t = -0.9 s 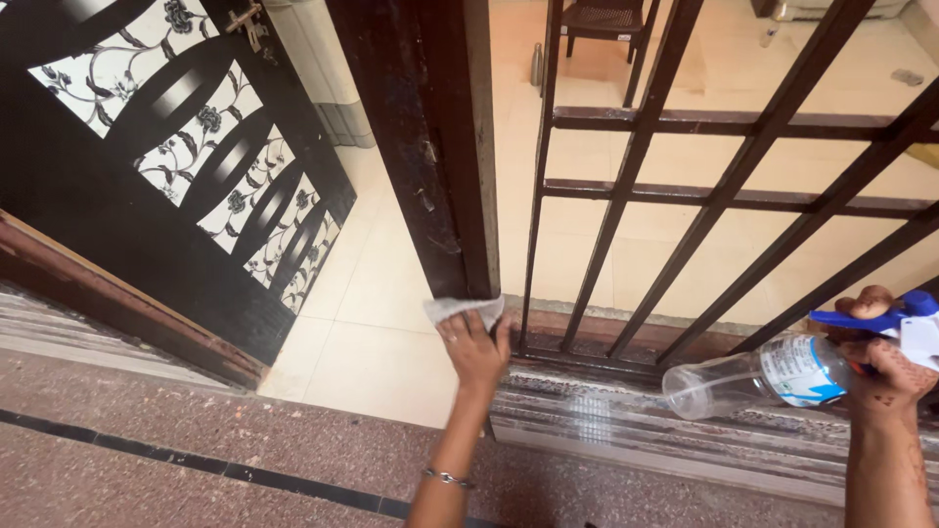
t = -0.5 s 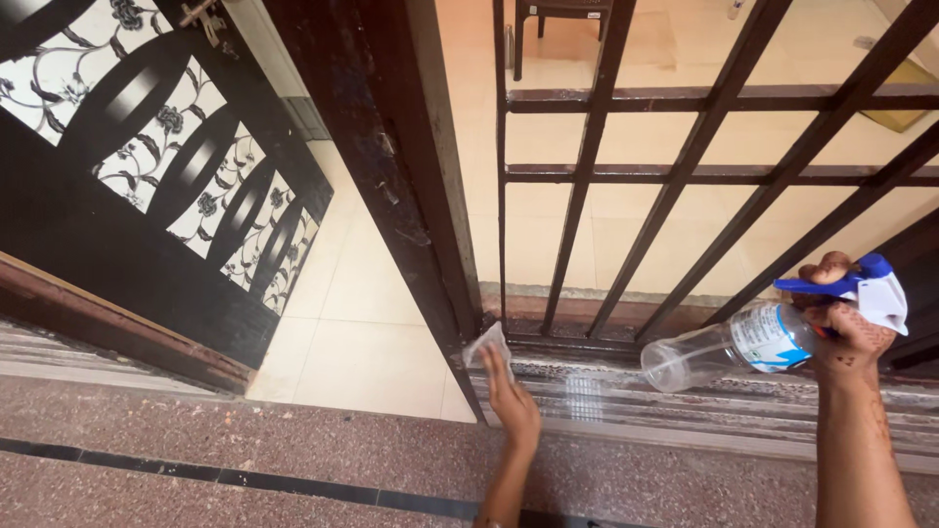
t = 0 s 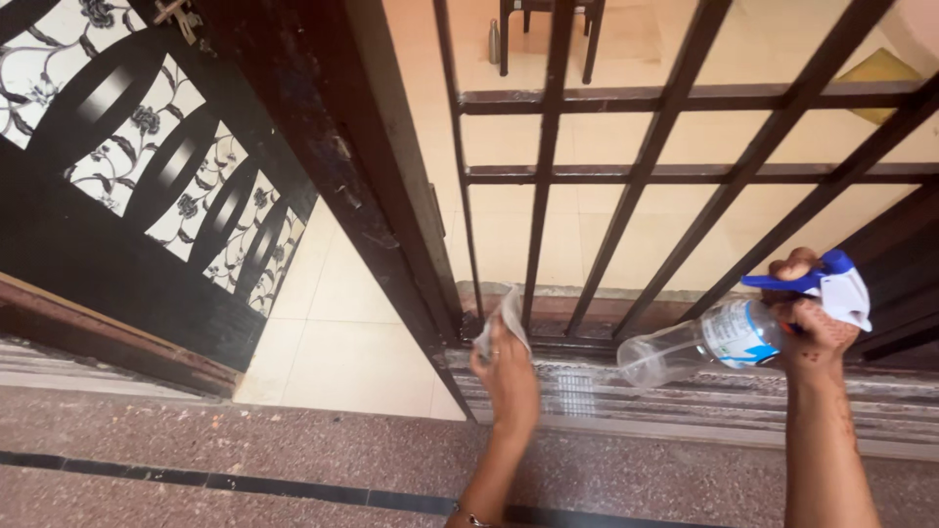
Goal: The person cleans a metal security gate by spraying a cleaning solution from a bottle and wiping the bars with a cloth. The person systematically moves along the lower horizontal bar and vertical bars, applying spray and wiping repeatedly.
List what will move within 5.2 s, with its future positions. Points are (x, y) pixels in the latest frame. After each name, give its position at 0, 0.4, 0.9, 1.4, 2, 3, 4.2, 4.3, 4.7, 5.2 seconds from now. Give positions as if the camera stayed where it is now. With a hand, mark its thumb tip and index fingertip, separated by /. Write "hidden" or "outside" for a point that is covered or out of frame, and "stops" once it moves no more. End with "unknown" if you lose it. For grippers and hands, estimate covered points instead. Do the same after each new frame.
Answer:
white cleaning cloth: (502, 323) (499, 323) (507, 339) (528, 314) (535, 318) (578, 323) (603, 306) (603, 303) (595, 312) (640, 347)
clear spray bottle with blue and white trigger: (738, 333) (731, 322) (711, 319) (709, 324) (711, 324) (719, 329) (866, 340) (883, 327) (863, 329) (872, 327)
left hand: (514, 349)/(514, 322) (504, 365)/(506, 326) (521, 382)/(512, 348) (536, 343)/(535, 305) (538, 360)/(539, 321) (584, 354)/(585, 313) (607, 342)/(611, 305) (610, 323)/(608, 294) (606, 340)/(602, 310) (633, 378)/(643, 330)
right hand: (785, 310)/(800, 285) (778, 293)/(774, 259) (750, 283)/(740, 255) (750, 286)/(740, 258) (754, 291)/(741, 254) (763, 294)/(749, 254) (863, 310)/(848, 263) (875, 291)/(870, 248) (839, 292)/(818, 254) (842, 291)/(827, 253)

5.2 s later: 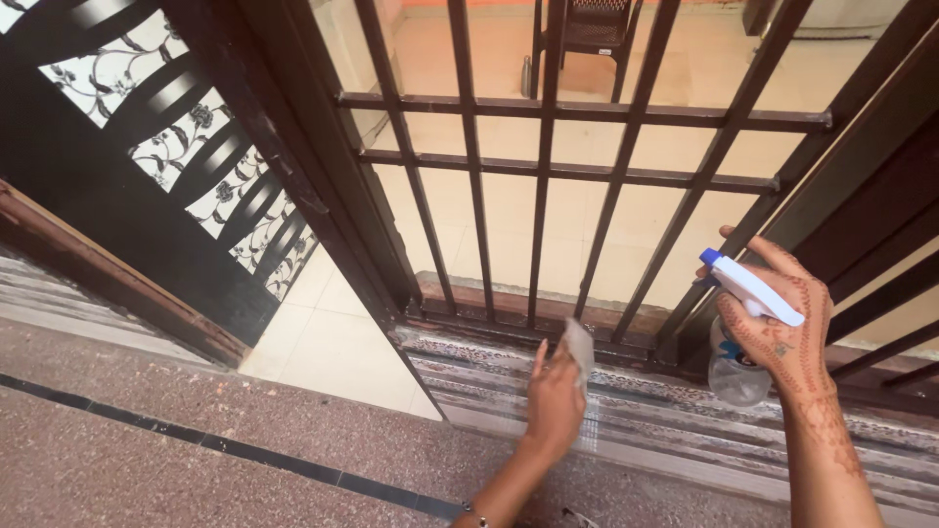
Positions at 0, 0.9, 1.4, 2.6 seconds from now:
white cleaning cloth: (578, 349) (648, 345) (639, 334) (503, 328)
left hand: (568, 376)/(582, 334) (619, 376)/(634, 348) (630, 365)/(645, 333) (542, 341)/(521, 330)

